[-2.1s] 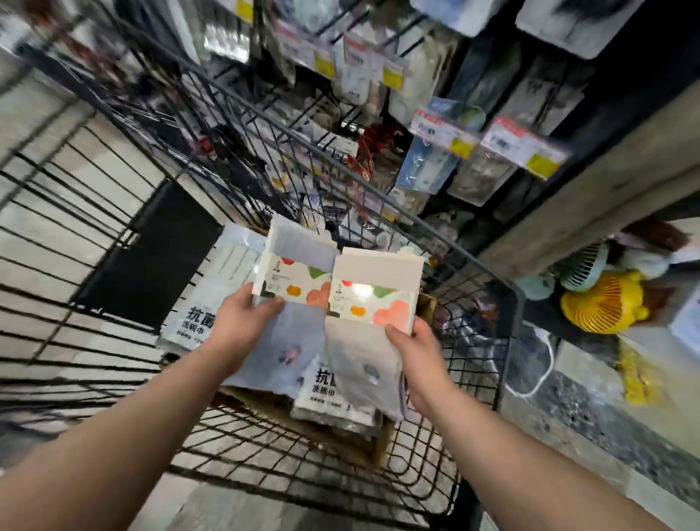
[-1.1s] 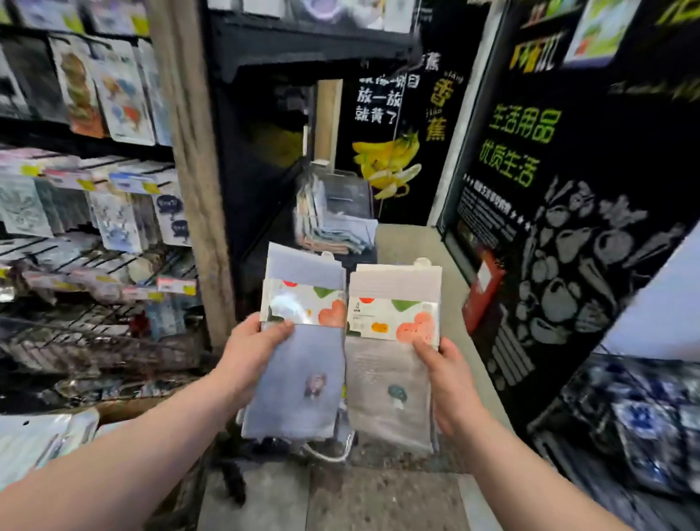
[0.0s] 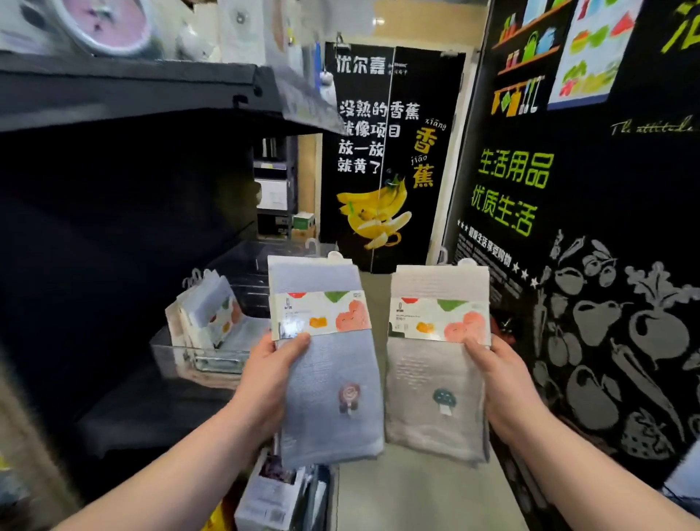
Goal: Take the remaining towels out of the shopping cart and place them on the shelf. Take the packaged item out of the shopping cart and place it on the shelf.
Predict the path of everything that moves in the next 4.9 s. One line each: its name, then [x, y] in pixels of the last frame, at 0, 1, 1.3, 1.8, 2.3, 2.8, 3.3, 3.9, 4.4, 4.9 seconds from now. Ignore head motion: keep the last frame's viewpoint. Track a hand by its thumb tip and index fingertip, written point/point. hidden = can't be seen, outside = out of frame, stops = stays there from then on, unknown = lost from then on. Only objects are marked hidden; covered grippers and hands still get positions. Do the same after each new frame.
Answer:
light blue towel with card label: [326, 361] [276, 296] [252, 317] [244, 328] [246, 337] [200, 317] hidden hidden hidden hidden
beige towel with mushroom motif: [437, 359] [353, 270] [320, 257] [298, 257] [297, 267] [265, 302] [249, 323] [263, 310] [269, 308] [269, 308]
left hand: [308, 335]/[314, 327] [260, 288]/[259, 273] [236, 308]/[225, 295] [232, 323]/[216, 317] [241, 334]/[227, 342] [221, 315]/[212, 328] [233, 328]/[214, 324] [238, 317]/[216, 302] [241, 333]/[182, 320] [247, 530]/outside
right hand: [463, 338]/[455, 333] [361, 249]/[356, 247] [325, 241]/[321, 239] [287, 231]/[287, 233] [273, 240]/[260, 238] [251, 281]/[240, 278] [233, 323]/[220, 313] [249, 302]/[233, 259] [251, 300]/[214, 285] [250, 429]/[195, 427]

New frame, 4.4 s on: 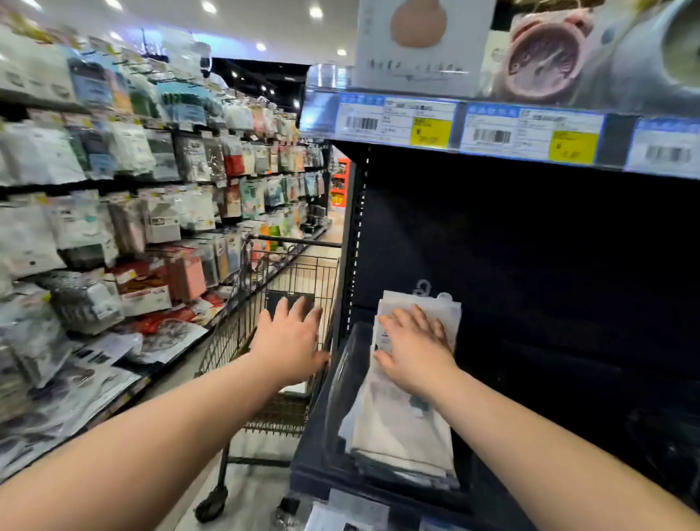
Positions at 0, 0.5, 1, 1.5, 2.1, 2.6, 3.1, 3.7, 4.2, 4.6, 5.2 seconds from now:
white dishcloth pack marked AI: [285, 337] [285, 337] [285, 337] [285, 337] [285, 337] [285, 337] [285, 337] [286, 344] [282, 349] [281, 355] [280, 335]
second white dishcloth pack marked AI: [269, 377] [269, 377] [269, 377] [269, 377] [269, 377] [269, 377] [269, 377] [269, 382] [267, 379] [267, 372] [274, 351]
left hand: [331, 348]/[317, 299] [178, 383]/[161, 334] [1, 390]/[2, 348] [79, 352]/[84, 324] [208, 308]/[215, 293] [259, 316]/[272, 307] [272, 326]/[284, 321] [276, 336]/[287, 329] [275, 340]/[280, 336] [272, 340]/[276, 340] [272, 325]/[277, 325]
right hand: [375, 345]/[377, 310] [233, 368]/[242, 335] [69, 390]/[92, 359] [144, 354]/[162, 336] [237, 317]/[249, 308] [274, 338]/[287, 338] [266, 361]/[276, 372] [262, 379]/[273, 397] [263, 377]/[266, 391] [263, 372]/[269, 382] [271, 351]/[279, 355]

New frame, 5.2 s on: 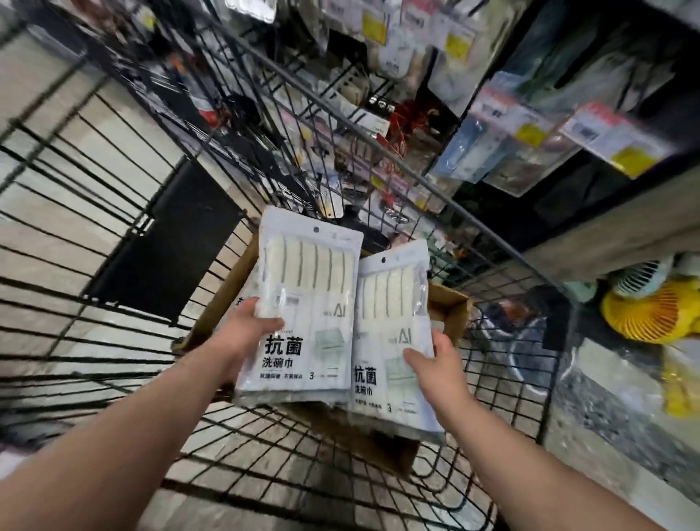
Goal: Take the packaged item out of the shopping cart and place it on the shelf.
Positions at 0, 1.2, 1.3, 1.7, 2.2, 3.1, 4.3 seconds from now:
white dishcloth pack marked AI: [303, 307] hidden hidden hidden hidden hidden outside
second white dishcloth pack marked AI: [394, 339] hidden hidden hidden hidden outside outside

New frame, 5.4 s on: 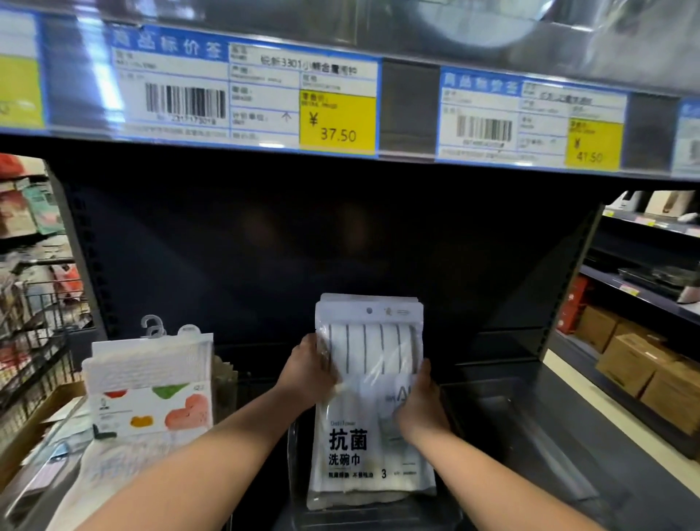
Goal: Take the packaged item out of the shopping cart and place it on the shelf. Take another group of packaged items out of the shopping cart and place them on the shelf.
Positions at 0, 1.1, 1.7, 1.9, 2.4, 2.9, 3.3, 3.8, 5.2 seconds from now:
white dishcloth pack marked AI: [366, 298] [380, 317] hidden hidden hidden hidden hidden hidden hidden
second white dishcloth pack marked AI: [370, 396] [372, 381] stops
left hand: [333, 372]/[322, 337] [206, 472]/[183, 407] outside unknown
right hand: [401, 401]/[426, 353] [243, 454]/[240, 393] outside outside outside outside outside outside [84, 399]/[104, 411]

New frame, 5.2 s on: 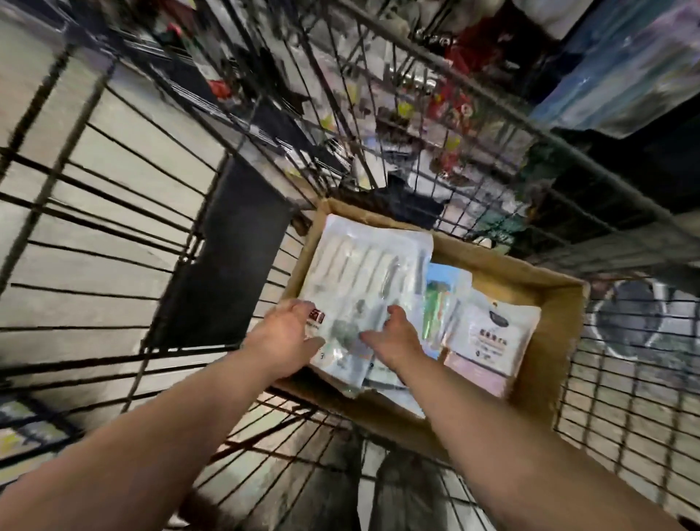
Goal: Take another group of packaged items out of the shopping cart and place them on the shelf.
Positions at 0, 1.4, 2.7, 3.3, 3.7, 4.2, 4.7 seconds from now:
white striped dishcloth pack with oval label: [407, 287] [357, 306] hidden hidden hidden hidden hidden
second white striped dishcloth pack with oval label: [352, 296] [448, 333] hidden hidden hidden hidden hidden
left hand: [322, 335]/[314, 299] [357, 320]/[353, 307] unknown
right hand: [362, 332]/[388, 306] [474, 344]/[489, 331] unknown

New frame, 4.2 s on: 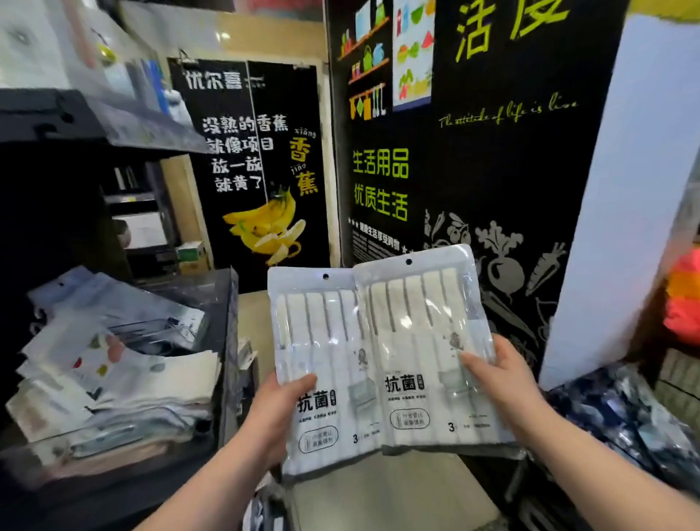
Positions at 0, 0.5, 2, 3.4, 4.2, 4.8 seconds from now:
white striped dishcloth pack with oval label: [326, 367] [321, 293] [174, 292] [109, 253] [117, 259] [137, 248]
second white striped dishcloth pack with oval label: [435, 350] [385, 273] [199, 236] [161, 299] [167, 301] [181, 285]
left hand: [315, 381]/[315, 367] [315, 311]/[312, 299] [171, 310]/[157, 308] [149, 302]/[128, 293] [154, 296]/[111, 296] [184, 302]/[140, 296]
right hand: [456, 352]/[460, 337] [404, 269]/[404, 260] [212, 237]/[210, 229] [183, 313]/[152, 291] [180, 308]/[154, 290] [182, 293]/[151, 285]

